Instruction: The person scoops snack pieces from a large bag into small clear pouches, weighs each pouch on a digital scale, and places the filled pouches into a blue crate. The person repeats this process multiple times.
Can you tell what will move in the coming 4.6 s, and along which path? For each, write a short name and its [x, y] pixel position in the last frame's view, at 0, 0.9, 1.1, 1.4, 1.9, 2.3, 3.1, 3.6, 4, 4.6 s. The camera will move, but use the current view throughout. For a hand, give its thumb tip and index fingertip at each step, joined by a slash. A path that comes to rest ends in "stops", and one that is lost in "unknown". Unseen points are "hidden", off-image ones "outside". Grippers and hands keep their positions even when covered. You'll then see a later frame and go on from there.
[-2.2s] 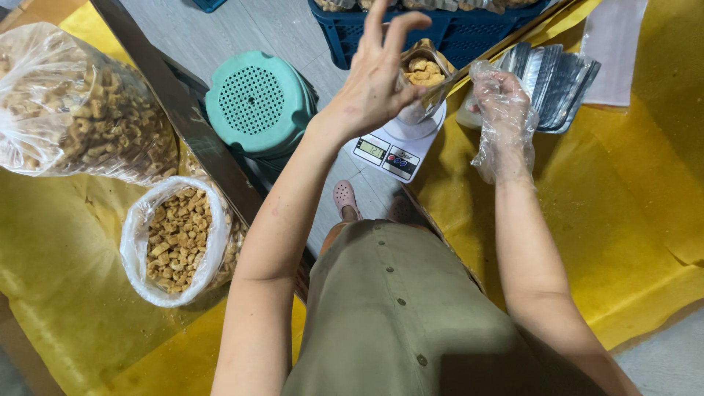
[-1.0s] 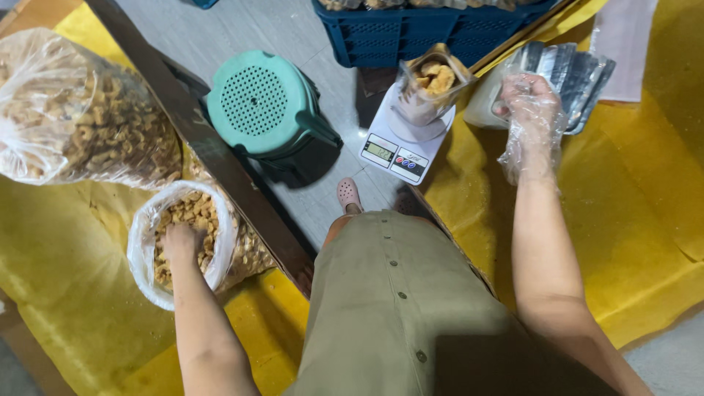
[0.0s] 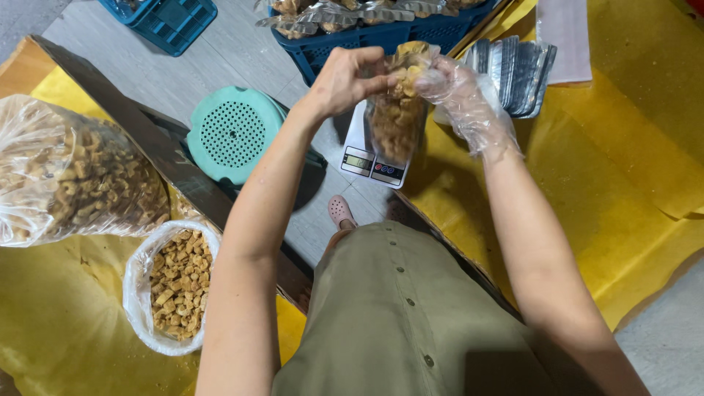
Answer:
clear pouch filled with snacks: [398, 108] [387, 184] [385, 187] [381, 192] [377, 187] [358, 135] outside outside hidden hidden
empty silver foil pouch: hidden hidden hidden hidden hidden hidden hidden hidden [451, 69] [466, 63]
left hand: [393, 82]/[379, 80] [378, 134]/[366, 132] [382, 126]/[384, 104] [401, 127]/[388, 119] [345, 134]/[323, 129] [342, 90]/[363, 78] outside [386, 59]/[377, 71] [457, 92]/[439, 78] [452, 85]/[451, 77]
right hand: [416, 87]/[415, 67] [410, 126]/[402, 118] [407, 128]/[405, 125] [393, 125]/[395, 131] [399, 134]/[397, 128] [379, 88]/[374, 80] outside [453, 24]/[457, 10] [490, 43]/[490, 32] [498, 46]/[497, 34]

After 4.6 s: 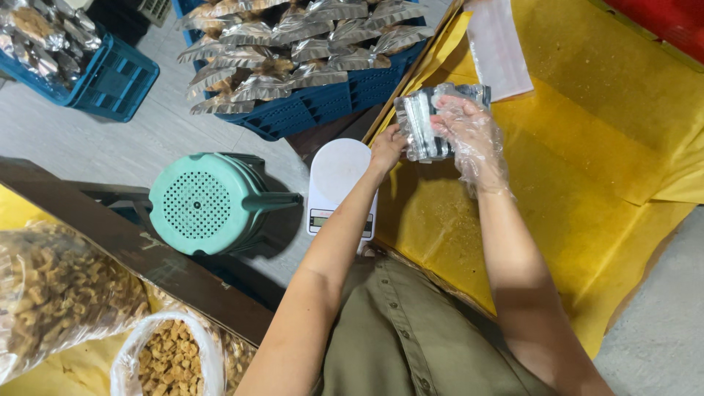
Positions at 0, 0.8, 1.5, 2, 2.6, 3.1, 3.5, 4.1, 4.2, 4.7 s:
empty silver foil pouch: [418, 124] [233, 238] outside [171, 385] [69, 313] [111, 336] [120, 327] stops
open bag of snacks with rolled rim: [169, 361] [169, 361] [169, 361] [169, 361] [179, 381] [219, 343] [208, 345] [219, 346] [213, 355] [238, 328]
left hand: [411, 136]/[409, 125] [238, 260]/[239, 263] [231, 383]/[230, 384] [203, 394]/[191, 386] [138, 377]/[126, 372] [246, 366]/[266, 381] outside/[240, 390] outside [235, 391]/outside [242, 378]/[250, 372]
right hand: [445, 115]/[444, 100] [261, 222]/[257, 214] outside/[222, 393] [190, 392]/[195, 381] [78, 295]/[85, 292] [178, 325]/[161, 318] [159, 316]/[162, 310] [173, 310]/[153, 296] [177, 328]/[153, 327] [182, 289]/[187, 288]

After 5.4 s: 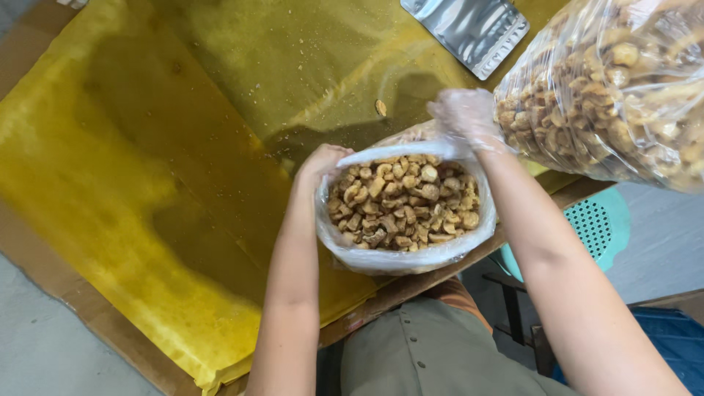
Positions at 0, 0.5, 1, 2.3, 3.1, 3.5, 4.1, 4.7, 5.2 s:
empty silver foil pouch: [468, 27] [468, 27] [468, 27] [468, 27] [468, 27] [468, 27] [468, 27] [468, 27] outside
open bag of snacks with rolled rim: [404, 205] [401, 201] [403, 194] [397, 201] [399, 205] [395, 203] [396, 206] [393, 221] [393, 221]
left hand: [352, 149]/[354, 153] [324, 192]/[300, 184] [331, 246]/[335, 241] [332, 251]/[342, 264] [304, 201]/[315, 204] [316, 191]/[317, 193] [349, 154]/[338, 145] [411, 100]/[407, 73] [449, 62]/[453, 48]
right hand: [426, 113]/[440, 113] [396, 115]/[403, 113] [486, 208]/[487, 209] [493, 196]/[485, 199] [467, 124]/[468, 141] [443, 153]/[455, 142] [457, 139]/[463, 126] [470, 156]/[469, 146] [485, 168]/[482, 163]

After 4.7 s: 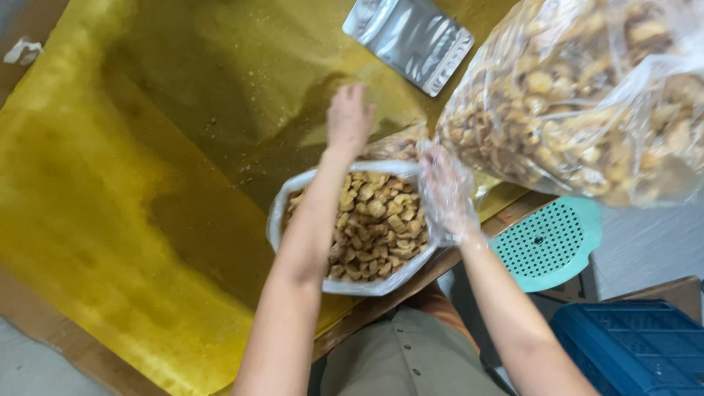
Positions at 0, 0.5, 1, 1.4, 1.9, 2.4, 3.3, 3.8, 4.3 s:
empty silver foil pouch: [409, 40] [379, 18] [412, 159] [382, 234] [381, 229] [399, 242] [393, 288] [398, 263] [398, 270]
left hand: [370, 112]/[362, 87] [406, 69]/[408, 55] [389, 171]/[389, 162] [390, 248]/[384, 246] [376, 265]/[383, 247] [384, 270]/[394, 252] [316, 264]/[288, 229] [287, 262]/[294, 243] [337, 260]/[324, 231]
right hand: [425, 164]/[424, 154] [446, 173]/[443, 167] [418, 176]/[415, 154] [396, 264]/[391, 256] [390, 271]/[386, 267] [401, 272]/[398, 263] [416, 322]/[406, 296] [469, 300]/[464, 295] [447, 316]/[439, 317]

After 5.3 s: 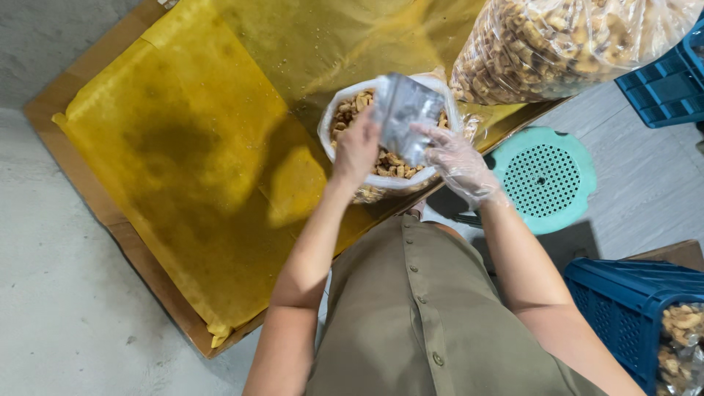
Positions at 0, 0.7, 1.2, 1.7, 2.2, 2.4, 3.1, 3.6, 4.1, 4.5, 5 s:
left hand: [379, 135]/[376, 117] [412, 156]/[409, 123] [411, 155]/[406, 122] [409, 156]/[407, 124] [407, 156]/[406, 124] [406, 154]/[404, 124] [411, 156]/[407, 130] [407, 151]/[408, 130] [391, 136]/[399, 134] [408, 149]/[411, 133] [407, 145]/[409, 129]
right hand: [424, 152]/[413, 130] [415, 138]/[406, 128] [416, 141]/[408, 129] [415, 142]/[407, 129] [413, 144]/[406, 128] [413, 144]/[406, 129] [415, 144]/[410, 134] [415, 143]/[413, 132] [412, 142]/[412, 123] [415, 140]/[414, 128] [418, 132]/[413, 131]

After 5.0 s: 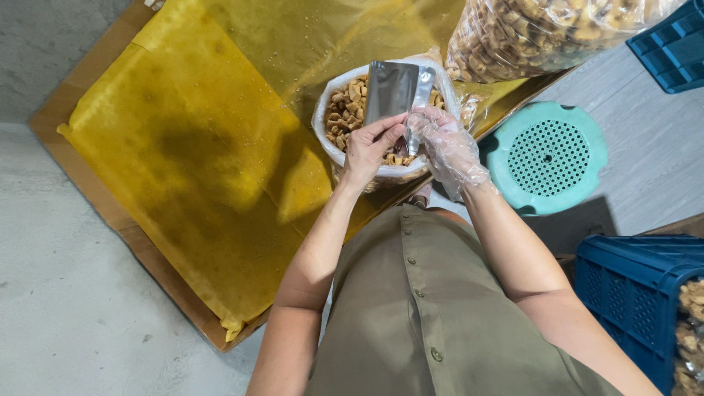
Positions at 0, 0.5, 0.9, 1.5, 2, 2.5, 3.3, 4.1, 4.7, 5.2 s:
empty silver foil pouch: [398, 102] [397, 99] [397, 98] [398, 101] [401, 106] [406, 117] [414, 112] [417, 112] [407, 104] [340, 101]
left hand: [403, 132]/[405, 115] [411, 137]/[402, 112] [413, 137]/[402, 110] [406, 134]/[402, 111] [339, 125]/[347, 110] [350, 119]/[348, 122] [344, 118]/[347, 123] [368, 109]/[360, 103] [382, 102]/[394, 87] [320, 120]/[331, 85]
right hand: [413, 118]/[408, 117] [415, 117]/[408, 117] [415, 118]/[405, 116] [414, 117]/[405, 116] [453, 115]/[449, 105] [474, 143]/[444, 117] [478, 129]/[465, 108] [437, 126]/[424, 115] [425, 110]/[412, 102] [386, 116]/[400, 79]

